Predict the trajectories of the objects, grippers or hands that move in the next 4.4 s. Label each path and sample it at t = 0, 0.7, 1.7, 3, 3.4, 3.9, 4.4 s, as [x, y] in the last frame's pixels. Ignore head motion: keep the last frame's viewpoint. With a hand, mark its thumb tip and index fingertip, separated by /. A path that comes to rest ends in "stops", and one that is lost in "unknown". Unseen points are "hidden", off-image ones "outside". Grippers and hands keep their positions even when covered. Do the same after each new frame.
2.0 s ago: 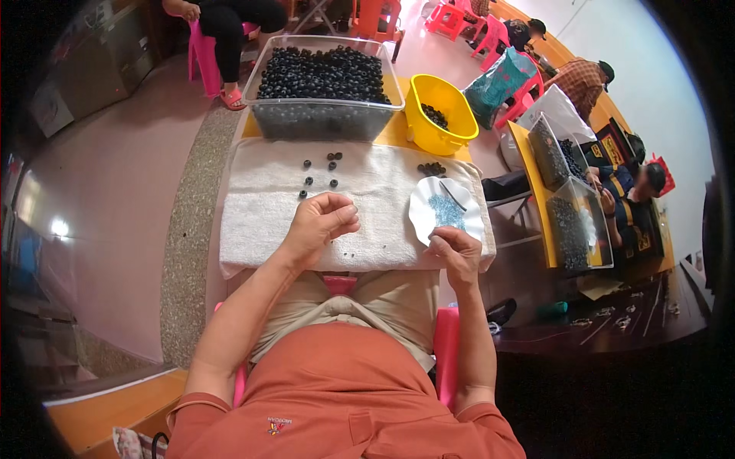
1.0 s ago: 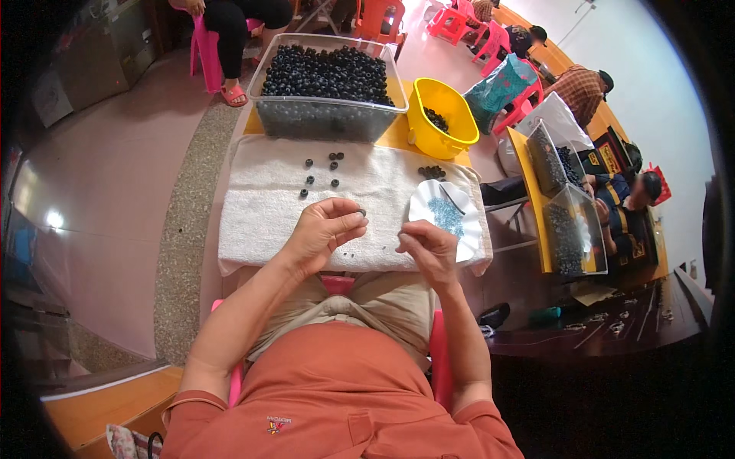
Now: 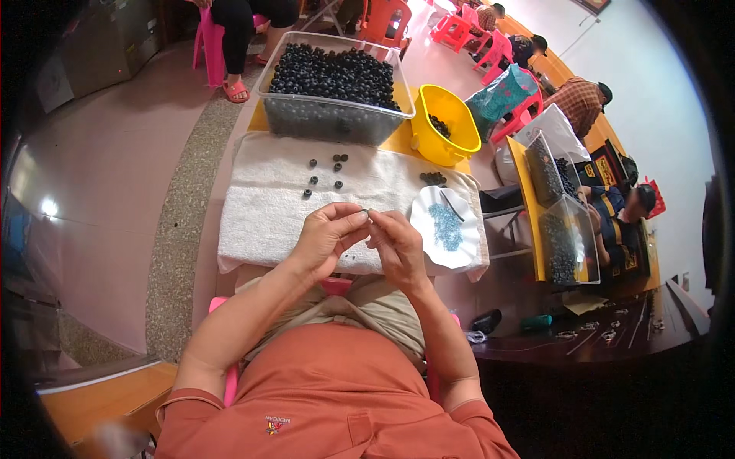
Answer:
small black ring piece: [366, 212] [377, 224] [381, 232] hidden hidden hidden hidden
left hand: [359, 215]/[359, 210] [368, 224]/[369, 221] [375, 231]/[377, 228] [364, 218]/[365, 216] [360, 215]/[361, 214] [325, 180]/[325, 175] [290, 157]/[289, 153]
right hand: [372, 230]/[370, 213] [381, 232]/[382, 225] [388, 232]/[384, 231] [368, 233]/[371, 218] [366, 229]/[368, 215] [363, 197]/[363, 190] [331, 181]/[330, 175]

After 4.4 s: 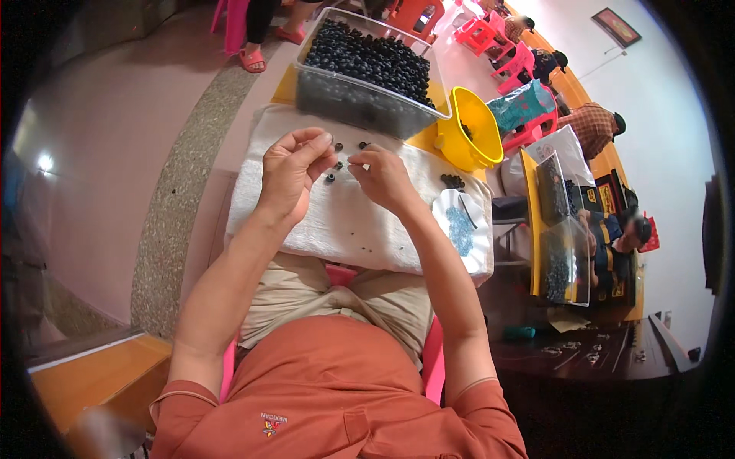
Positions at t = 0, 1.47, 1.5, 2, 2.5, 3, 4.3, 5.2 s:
left hand: [322, 138]/[321, 133] [333, 149]/[330, 147] [333, 151]/[330, 148] [343, 157]/[342, 153] [317, 143]/[315, 138] [320, 144]/[317, 141] [334, 157]/[332, 155] [331, 157]/[330, 157]
right hand: [355, 168]/[353, 161] [385, 167]/[385, 159] [384, 170]/[384, 162] [380, 186]/[379, 174] [372, 177]/[370, 170] [381, 156]/[374, 145] [371, 95]/[368, 67] [381, 89]/[375, 77]

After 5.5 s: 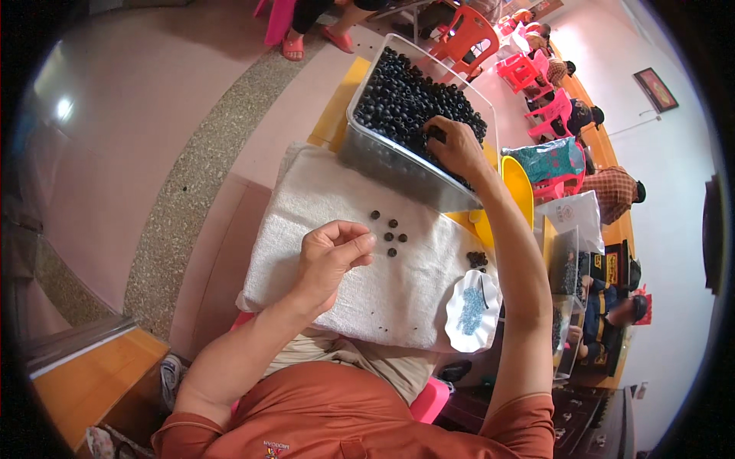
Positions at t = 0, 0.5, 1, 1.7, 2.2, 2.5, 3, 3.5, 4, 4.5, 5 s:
handful of black beads: [435, 134] [488, 131] [414, 232] [398, 237] [393, 254] stops
left hand: [370, 238]/[367, 233] [365, 235]/[361, 229] [369, 239]/[365, 235] [366, 236]/[364, 232] [367, 235]/[364, 230] [370, 234]/[367, 230] [371, 237]/[368, 232] [375, 240]/[372, 235] [376, 242]/[374, 237] [379, 246]/[376, 240] [382, 250]/[378, 244]
right hand: [434, 144]/[430, 130] [474, 132]/[470, 120] [408, 232]/[411, 217] [389, 239]/[400, 222] [388, 259]/[394, 236] [421, 264]/[429, 251] [423, 276]/[428, 261] [407, 270]/[411, 258] [411, 268]/[409, 258] [420, 269]/[421, 262] [421, 271]/[424, 263]

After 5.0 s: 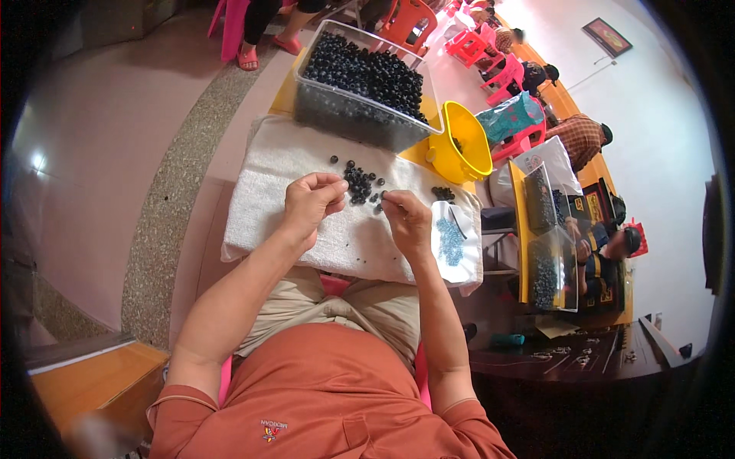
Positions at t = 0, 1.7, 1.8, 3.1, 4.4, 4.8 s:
black bead: [384, 196] [380, 206] [380, 206] [381, 218] hidden hidden
left hand: [343, 184]/[339, 182] [355, 194]/[353, 191] [356, 195]/[354, 192] [378, 223]/[375, 218] stops
right hand: [387, 205]/[388, 196] [383, 214]/[386, 207] [382, 214]/[386, 207] [385, 225]/[387, 218] [380, 234]/[385, 217] [378, 231]/[387, 215]

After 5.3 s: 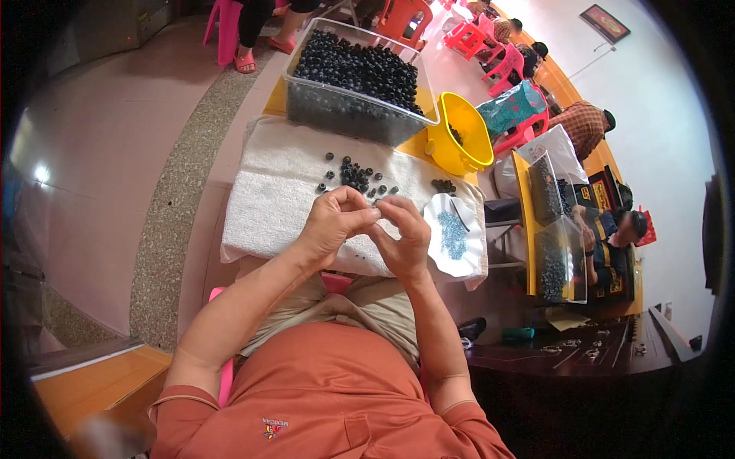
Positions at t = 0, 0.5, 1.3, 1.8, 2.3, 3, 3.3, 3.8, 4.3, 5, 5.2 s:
black bead: hidden [381, 214] [380, 216] [466, 169] hidden hidden hidden hidden hidden hidden hidden
left hand: [373, 211]/[365, 209] [373, 205]/[372, 204] [375, 210]/[370, 208] [374, 209]/[367, 206] [341, 180]/[339, 179] [326, 166]/[322, 165] [327, 168]/[323, 167] [331, 171]/[327, 172] [335, 176]/[331, 175] [350, 185]/[347, 183] [351, 191]/[350, 192]
right hand: [369, 226]/[379, 206] [374, 221]/[386, 203] [373, 224]/[385, 205] [461, 176]/[468, 163] [467, 148]/[471, 140] [369, 205]/[371, 197] [362, 204]/[365, 197] [368, 208]/[372, 200] [369, 209]/[368, 200] [358, 202]/[359, 190] [355, 207]/[361, 194]

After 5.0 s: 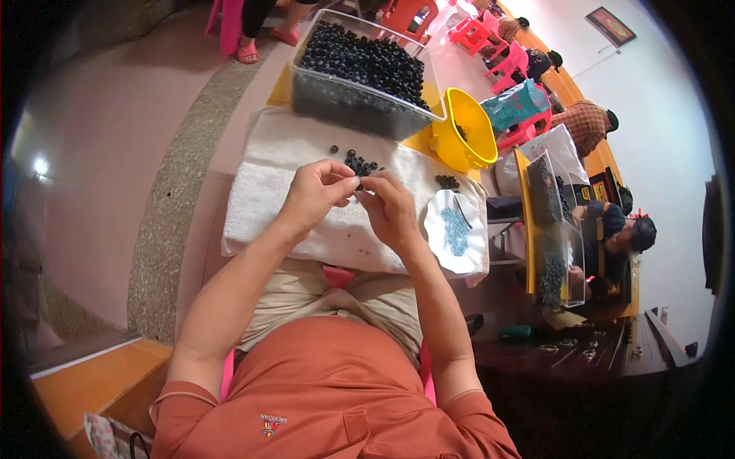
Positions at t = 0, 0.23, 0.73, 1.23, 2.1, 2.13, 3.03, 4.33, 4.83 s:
black bead: [359, 186] [361, 191] [366, 196] [369, 198] [375, 214] [377, 215] [380, 214] hidden hidden
left hand: [354, 178]/[352, 176] [356, 185]/[354, 186] [359, 188]/[358, 189] [366, 190]/[366, 192] [371, 206]/[368, 204] [371, 207]/[368, 205] [377, 211]/[371, 207] [396, 243]/[394, 238] [398, 243]/[396, 241]
right hand: [362, 196]/[364, 184] [359, 201]/[366, 188] [361, 206]/[368, 190] [364, 210]/[374, 197] [371, 224]/[381, 214] [374, 225]/[384, 216] [448, 246]/[445, 247] [401, 255]/[403, 250] [404, 250]/[403, 246]

